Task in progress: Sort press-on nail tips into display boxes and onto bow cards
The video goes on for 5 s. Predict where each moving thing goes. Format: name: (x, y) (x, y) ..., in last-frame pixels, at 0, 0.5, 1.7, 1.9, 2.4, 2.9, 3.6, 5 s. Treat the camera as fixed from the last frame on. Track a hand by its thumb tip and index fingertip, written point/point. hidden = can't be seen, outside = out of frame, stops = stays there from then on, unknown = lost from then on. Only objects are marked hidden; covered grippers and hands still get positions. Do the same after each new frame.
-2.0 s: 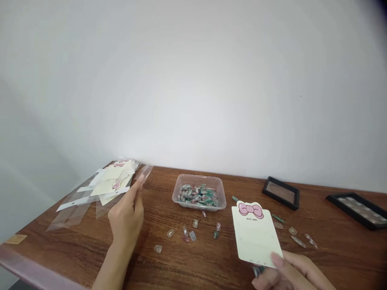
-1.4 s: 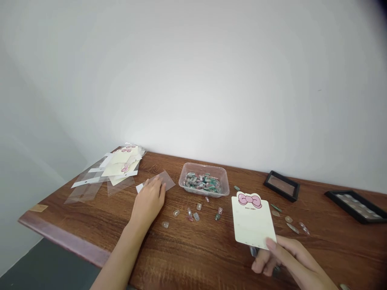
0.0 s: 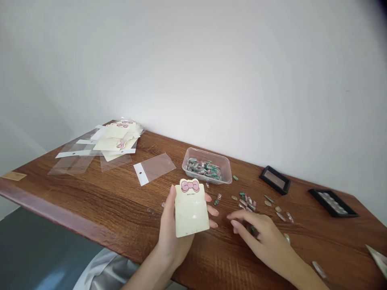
cream card with pink bow: (191, 209) (170, 200) (174, 203) (174, 203) (175, 204) (180, 207) (182, 208) (192, 218)
clear glitter nail tip: hidden hidden hidden hidden hidden hidden (217, 223) (219, 212)
left hand: (175, 184)/(203, 188) (159, 178)/(180, 177) (164, 181)/(182, 177) (164, 181)/(183, 176) (165, 181)/(182, 177) (173, 184)/(188, 184) (176, 185)/(190, 186) (184, 191)/(190, 187)
right hand: (231, 219)/(226, 222) (203, 195)/(200, 190) (216, 210)/(213, 215) (219, 209)/(214, 213) (219, 214)/(217, 214) (222, 218)/(214, 215) (219, 227)/(214, 222) (221, 216)/(221, 211)

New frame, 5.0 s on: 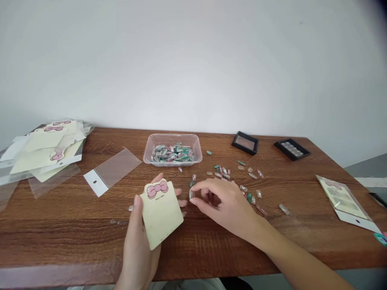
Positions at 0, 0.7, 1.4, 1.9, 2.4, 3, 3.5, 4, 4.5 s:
cream card with pink bow: (161, 213) (160, 213) (161, 213) (163, 213) (174, 217) (177, 219) (177, 220) (179, 220) (177, 225)
shiny pale pink nail tip: (194, 177) (194, 177) (197, 180) (195, 181) (180, 214) (171, 220) (169, 221) (169, 221) hidden
left hand: (141, 189)/(158, 178) (140, 191)/(155, 178) (142, 191)/(156, 179) (143, 190)/(160, 178) (153, 190)/(171, 179) (160, 192)/(180, 180) (161, 193)/(182, 182) (163, 193)/(181, 181) (179, 207)/(170, 186)
right hand: (193, 199)/(192, 194) (203, 183)/(200, 177) (200, 185)/(197, 181) (199, 182)/(197, 182) (186, 214)/(180, 210) (178, 223)/(172, 218) (176, 222)/(170, 219) (174, 225)/(171, 220) (181, 225)/(178, 211)

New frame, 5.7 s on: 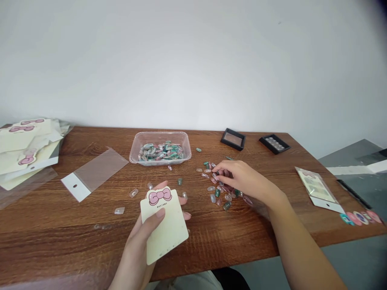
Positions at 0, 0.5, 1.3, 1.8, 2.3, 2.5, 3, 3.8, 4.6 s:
cream card with pink bow: (164, 224) (163, 223) (171, 223) (172, 224) (172, 225) (173, 225) (169, 225) (168, 225) (163, 224)
shiny pale pink nail tip: hidden (153, 219) (164, 223) (167, 224) hidden hidden hidden hidden hidden
pale pink nail tip: hidden (213, 170) (172, 220) (170, 221) (169, 223) hidden hidden hidden hidden
glossy rose nail tip: hidden hidden hidden hidden hidden hidden hidden (214, 182) (198, 194)
left hand: (168, 200)/(159, 184) (158, 193)/(162, 181) (159, 199)/(169, 184) (162, 199)/(172, 184) (162, 204)/(172, 185) (165, 205)/(172, 186) (171, 208)/(164, 187) (169, 205)/(162, 187) (165, 202)/(157, 184)
right hand: (217, 175)/(213, 176) (216, 172)/(214, 172) (175, 222)/(173, 218) (173, 222)/(172, 218) (172, 221)/(170, 217) (172, 225)/(171, 218) (215, 175)/(208, 175) (216, 179)/(215, 183) (202, 196)/(198, 193)

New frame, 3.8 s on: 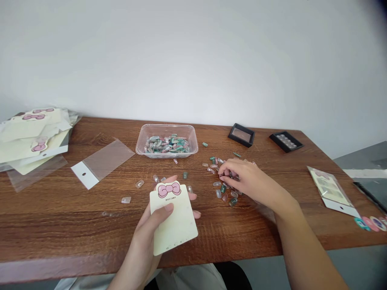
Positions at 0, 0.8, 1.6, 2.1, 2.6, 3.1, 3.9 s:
shiny pale pink nail tip: hidden hidden (159, 213) (166, 217) (169, 218) (170, 218) (159, 212)
pale pink nail tip: hidden hidden (164, 209) (171, 212) (174, 214) (174, 215) hidden
glossy rose nail tip: (220, 177) (203, 188) (202, 191) (183, 215) (180, 213) (179, 213) hidden
left hand: (175, 197)/(168, 180) (172, 194)/(163, 176) (167, 191)/(163, 176) (169, 190)/(172, 177) (169, 194)/(175, 179) (171, 192)/(174, 178) (177, 197)/(162, 180)
right hand: (223, 175)/(222, 179) (207, 191)/(204, 187) (205, 189)/(203, 190) (186, 216)/(184, 213) (184, 213)/(180, 211) (183, 214)/(180, 214) (224, 160)/(219, 162)

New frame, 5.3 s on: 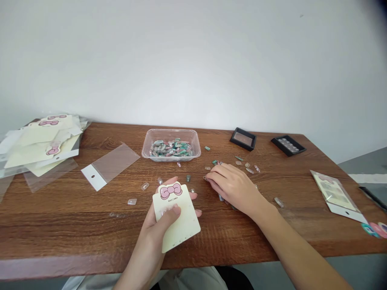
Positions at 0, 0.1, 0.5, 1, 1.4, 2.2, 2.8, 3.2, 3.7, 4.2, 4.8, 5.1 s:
shiny pale pink nail tip: (162, 213) (162, 212) (162, 213) (163, 214) (164, 213) (167, 214) (170, 215) (165, 212) (161, 211) stops
glossy rose nail tip: hidden hidden hidden (174, 208) (175, 208) (182, 213) hidden hidden hidden (172, 204) stops
small pink glitter nail tip: (205, 178) (204, 178) (200, 187) (201, 188) (202, 185) (187, 212) (189, 212) hidden hidden hidden hidden hidden
left hand: (182, 198)/(170, 181) (182, 198)/(170, 181) (181, 198)/(166, 181) (169, 188)/(171, 179) (170, 189)/(171, 178) (176, 197)/(177, 181) (186, 202)/(175, 181) (183, 198)/(167, 179) (184, 199)/(176, 182) (185, 198)/(176, 185) stops
right hand: (211, 177)/(207, 180) (211, 178)/(207, 182) (204, 189)/(201, 190) (204, 189)/(202, 189) (205, 188)/(203, 186) (192, 211)/(188, 211) (190, 212)/(187, 212) (228, 173)/(224, 173) (234, 173)/(232, 177) (234, 187)/(233, 190) (222, 176)/(218, 177) (216, 180)/(211, 181)

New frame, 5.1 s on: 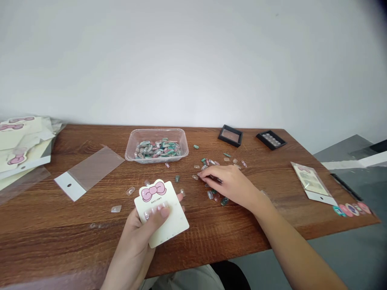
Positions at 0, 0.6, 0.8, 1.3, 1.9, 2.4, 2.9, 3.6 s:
narrow dark pink nail tip: (199, 176) (195, 195) stops
right hand: (205, 178)/(200, 179) (198, 197)/(195, 191) (195, 194)/(194, 190) (219, 166)/(212, 166) (231, 165)/(230, 171) (234, 159)/(230, 162) (217, 168)/(217, 168) (227, 167)/(221, 167)

